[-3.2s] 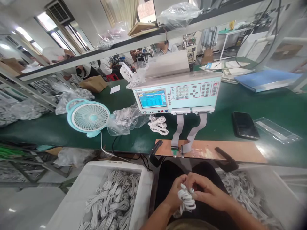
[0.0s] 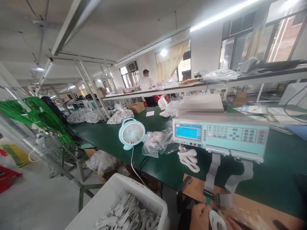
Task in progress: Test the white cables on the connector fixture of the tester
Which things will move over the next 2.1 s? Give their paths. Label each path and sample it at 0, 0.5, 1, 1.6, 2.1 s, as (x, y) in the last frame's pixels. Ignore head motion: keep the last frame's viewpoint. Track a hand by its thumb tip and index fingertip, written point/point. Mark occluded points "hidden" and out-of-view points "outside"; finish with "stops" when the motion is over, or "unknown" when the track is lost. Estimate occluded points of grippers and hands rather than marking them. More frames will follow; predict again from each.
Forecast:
coiled white cable: (217, 222) (216, 217) outside hidden hidden
left hand: (212, 203)/(208, 216) (211, 204)/(207, 217) (209, 209)/(216, 229) outside (210, 215)/(211, 217)

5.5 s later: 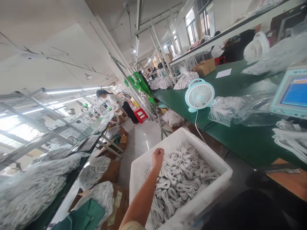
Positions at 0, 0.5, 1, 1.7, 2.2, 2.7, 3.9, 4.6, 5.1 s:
coiled white cable: hidden hidden (278, 229) outside outside outside (258, 223) outside outside

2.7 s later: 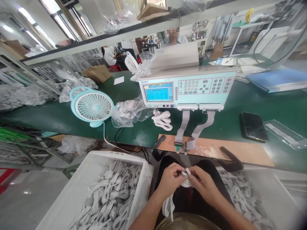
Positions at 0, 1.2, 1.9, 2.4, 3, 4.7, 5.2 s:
coiled white cable: (186, 180) (185, 171) (184, 168) (184, 168) (184, 169) (181, 161) (180, 164)
coiled white cable: (168, 206) (161, 189) (172, 186) (172, 185) (178, 187) hidden hidden
left hand: (187, 175)/(185, 174) (177, 160)/(176, 168) (178, 155)/(177, 162) (179, 156)/(178, 163) (178, 154)/(181, 159) (180, 152)/(176, 160) unknown
right hand: (190, 174)/(188, 176) (183, 158)/(186, 162) (182, 156)/(185, 162) (183, 156)/(184, 161) (183, 156)/(183, 159) unknown

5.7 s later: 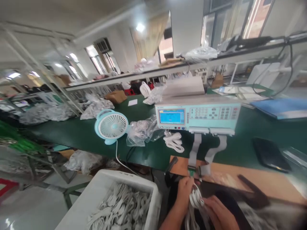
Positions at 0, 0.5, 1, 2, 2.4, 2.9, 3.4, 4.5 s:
coiled white cable: (197, 198) (203, 203) (201, 197) (198, 195) (198, 196) outside hidden hidden
coiled white cable: (190, 219) (193, 222) (193, 221) hidden hidden outside outside (199, 211)
left hand: (194, 177)/(198, 187) (194, 177)/(199, 185) (195, 178)/(196, 188) (192, 177)/(192, 188) (194, 177)/(191, 188) (199, 189)/(203, 202) (223, 205)/(224, 215) (201, 208)/(201, 209)
right hand: (207, 209)/(201, 204) (206, 192)/(208, 200) (202, 186)/(201, 191) (199, 184)/(199, 189) (199, 184)/(199, 187) (235, 216)/outside outside (204, 198)/(203, 202)

